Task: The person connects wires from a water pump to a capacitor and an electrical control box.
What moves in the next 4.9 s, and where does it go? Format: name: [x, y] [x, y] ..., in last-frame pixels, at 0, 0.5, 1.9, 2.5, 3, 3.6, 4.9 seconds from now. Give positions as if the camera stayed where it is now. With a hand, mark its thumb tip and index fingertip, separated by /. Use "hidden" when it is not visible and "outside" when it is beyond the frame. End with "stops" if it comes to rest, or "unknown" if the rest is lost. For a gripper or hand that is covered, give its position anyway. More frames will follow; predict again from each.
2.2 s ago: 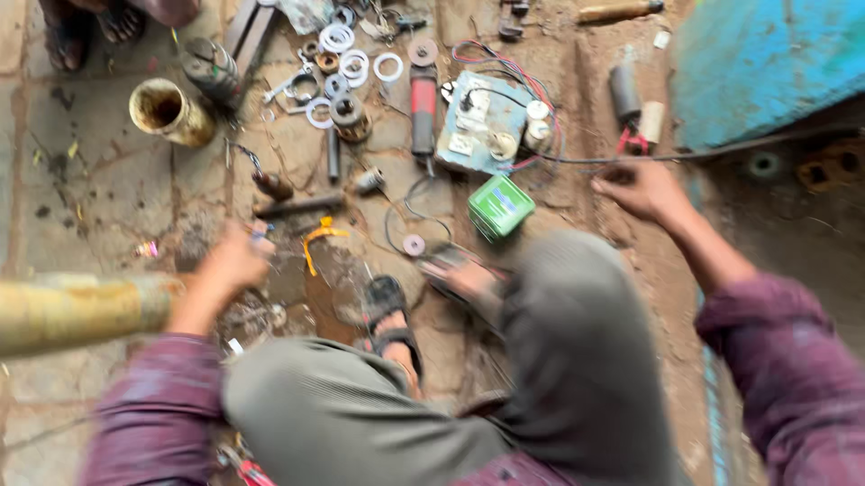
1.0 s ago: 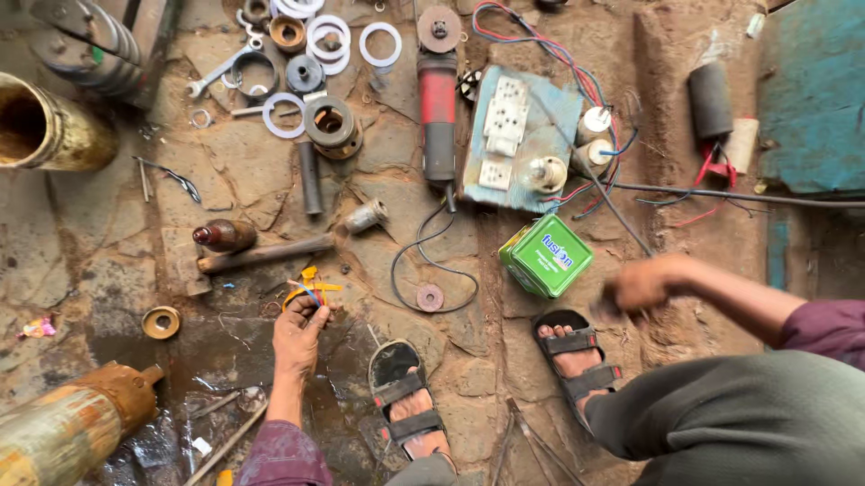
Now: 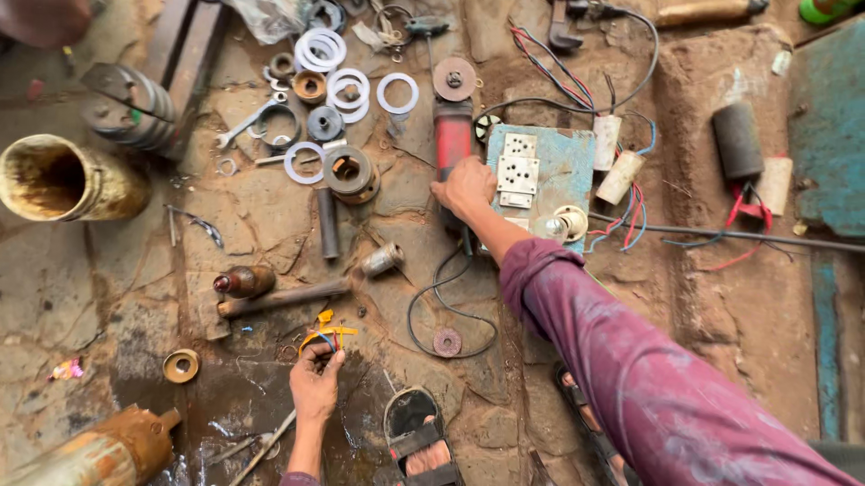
red and black angle grinder: [454, 143] [671, 158] [639, 137] stops
white capacitor with blue leads: [619, 177] [619, 177] [615, 207] [496, 374] [474, 399] hidden [419, 410]
grey pump cable with coloured wire ends: [265, 448] [276, 443] [216, 475] outside outside stops
left hand: [342, 356]/[335, 350] [332, 359]/[326, 351] [412, 323]/[410, 312] [401, 362]/[386, 361] [445, 372]/[442, 361] [464, 382]/[464, 379] [383, 392]/[384, 380]
right hand: [431, 182]/[471, 167] [685, 201]/[696, 166] [622, 179]/[656, 177] [485, 384]/[504, 354] [456, 407]/[481, 383] [470, 383]/[468, 368] [392, 316]/[395, 315]

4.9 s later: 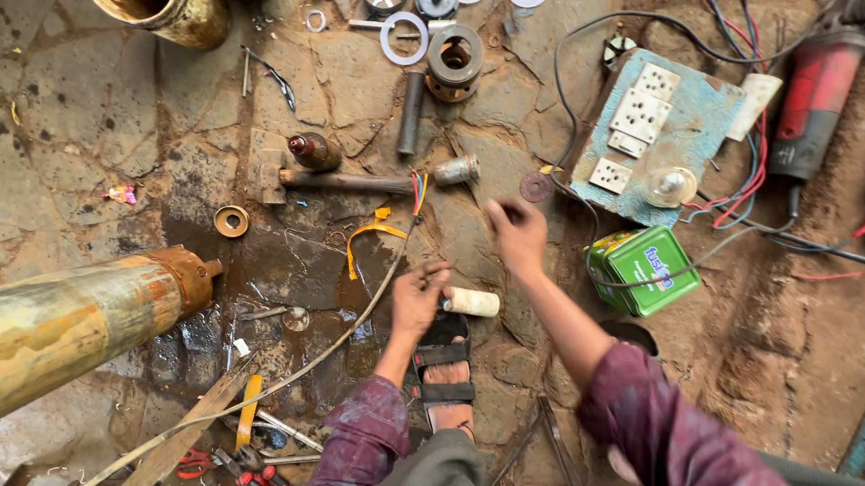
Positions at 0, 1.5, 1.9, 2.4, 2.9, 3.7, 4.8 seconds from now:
white capacitor with blue leads: [472, 302] [493, 318] [494, 318] [495, 315] [496, 314] [490, 312] [491, 306]
grey pump cable with coloured wire ends: [297, 374] [297, 391] [293, 394] [294, 390] [294, 390] [292, 407] [299, 398]
left hand: [448, 274]/[449, 265] [488, 288]/[480, 283] [486, 285]/[481, 282] [487, 286]/[482, 280] [489, 285]/[483, 277] [463, 276]/[458, 270] [464, 253]/[457, 248]
right hand: [484, 206]/[485, 206] [503, 287]/[489, 266] [503, 289]/[493, 275] [493, 276]/[487, 268] [497, 266]/[495, 276] [464, 251]/[447, 231] [476, 243]/[470, 235]

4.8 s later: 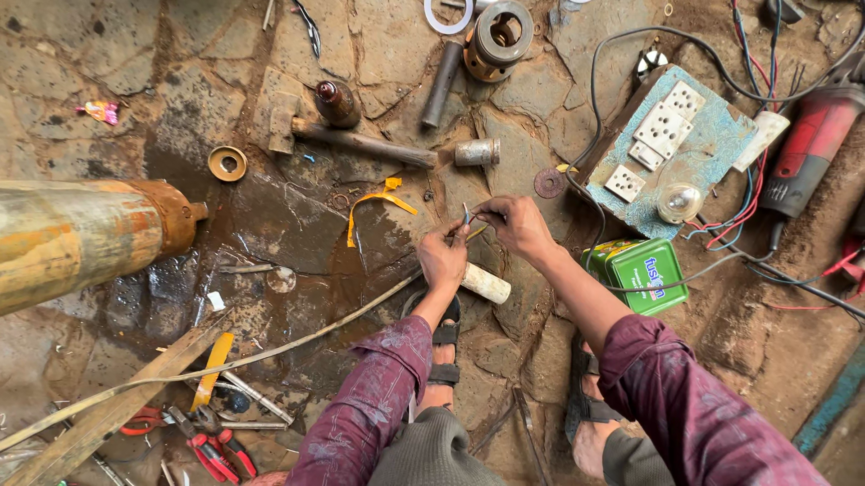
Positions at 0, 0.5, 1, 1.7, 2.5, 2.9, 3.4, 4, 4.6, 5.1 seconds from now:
white capacitor with black leads: [760, 140] [760, 140] [760, 140] [760, 140] [798, 141] [784, 186] [568, 270] [551, 281] [556, 285] [555, 297]
grey pump cable with coloured wire ends: [277, 351] [281, 350] [278, 346] [279, 339] [347, 312] stops
left hand: [466, 227]/[459, 222] [469, 227]/[465, 219] [468, 234]/[468, 222] [469, 235]/[474, 223] [474, 221]/[460, 206] [473, 223]/[462, 212] [572, 251]/[566, 247] [548, 260]/[549, 257] [553, 264]/[545, 266] [554, 272]/[550, 277]
right hand: [482, 218]/[478, 210] [484, 219]/[477, 204] [485, 220]/[489, 220] [494, 222]/[500, 221] [798, 133]/[810, 150] [796, 168]/[819, 197] [550, 269]/[571, 258] [552, 262]/[552, 257] [565, 266]/[566, 260] [573, 262]/[568, 263]

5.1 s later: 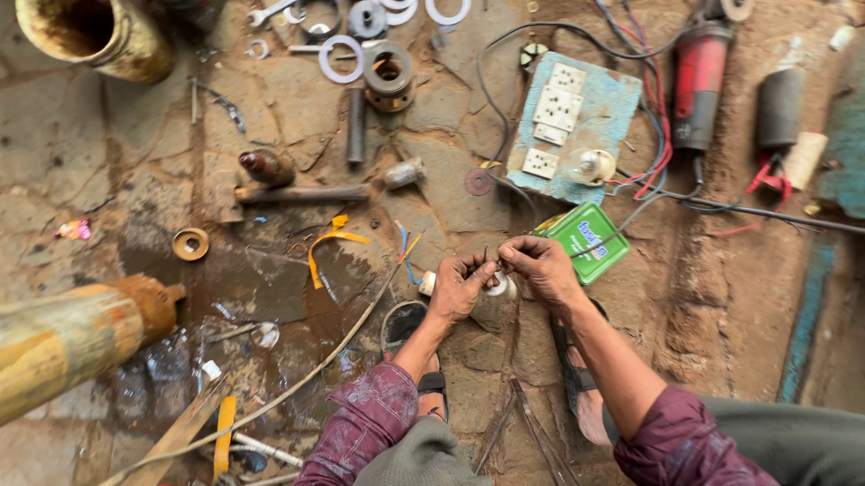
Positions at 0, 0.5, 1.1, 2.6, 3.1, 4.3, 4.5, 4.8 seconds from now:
white capacitor with black leads: [500, 288] [458, 246] [446, 245] [452, 240] [448, 241] [449, 241] [451, 244] [458, 236]
grey pump cable with coloured wire ends: [308, 377] [308, 377] [276, 389] [279, 400] [278, 397] [274, 377] stops
left hand: [493, 266]/[494, 271] [444, 241]/[448, 241] [422, 242]/[429, 251] [416, 240]/[416, 241] [415, 240]/[412, 240] [428, 244]/[426, 258] [431, 244]/[429, 252] [431, 240]/[427, 243]
right hand: [506, 251]/[504, 253] [445, 215]/[451, 217] [425, 230]/[421, 224] [417, 235]/[409, 222] [425, 238]/[414, 227] [441, 232]/[432, 225] [443, 237]/[441, 229] [433, 224]/[439, 223]

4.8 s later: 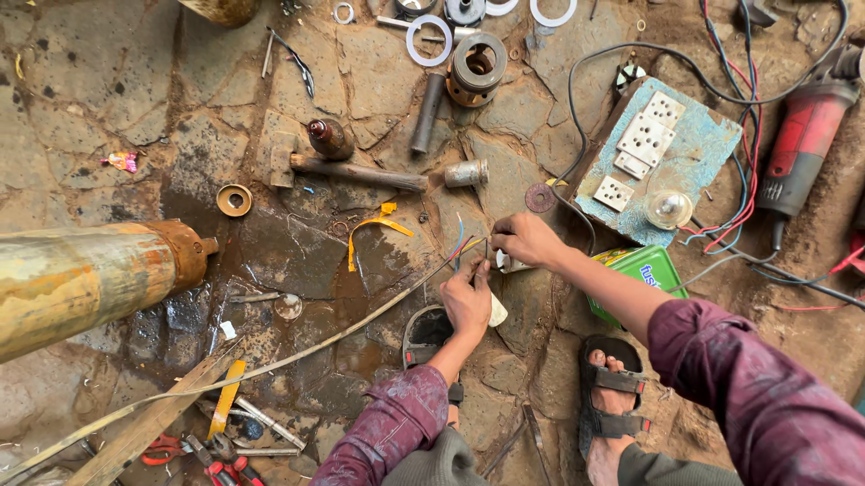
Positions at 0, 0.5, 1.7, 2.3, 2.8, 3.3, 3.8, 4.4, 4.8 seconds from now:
white capacitor with black leads: [514, 261] [502, 257] [511, 259] [529, 261] [544, 262] stops
grey pump cable with coloured wire ends: [303, 354] [300, 357] [302, 351] [302, 347] [311, 333] [471, 226] [281, 425] stops
bundle of red, blue and black wires: [750, 157] [750, 157] [750, 157] [750, 157] [750, 157] [750, 157] [770, 170] outside outside
left hand: [487, 259]/[480, 259] [476, 254]/[475, 261] [473, 268]/[479, 254] [481, 275]/[476, 256] [481, 252]/[475, 247] [481, 235]/[477, 227] [466, 242]/[451, 225] [612, 252]/[606, 223] outside
right hand: [491, 242]/[496, 241] [483, 244]/[481, 236] [489, 242]/[489, 250] [481, 241]/[490, 228] [490, 234]/[503, 244] [505, 239]/[505, 244] [736, 249]/[735, 232] outside outside

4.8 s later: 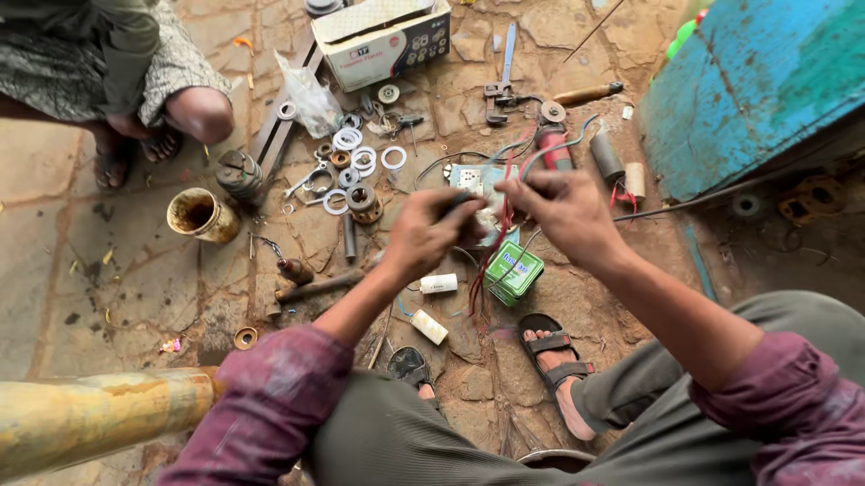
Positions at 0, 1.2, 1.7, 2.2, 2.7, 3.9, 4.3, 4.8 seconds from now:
grey pump cable with coloured wire ends: [380, 343] [380, 343] [380, 343] [380, 343] [380, 343] [229, 442] [238, 450] [257, 469]
bundle of red, blue and black wires: [511, 209] [512, 339] [513, 341] [497, 347] [496, 349] [482, 350] [482, 347] [490, 350]
left hand: [478, 201]/[488, 203] [395, 338]/[392, 326] [384, 327]/[389, 329] [378, 322]/[381, 326] [381, 311]/[378, 312] [375, 314]/[373, 310] [373, 309]/[369, 309] [378, 313]/[374, 314]

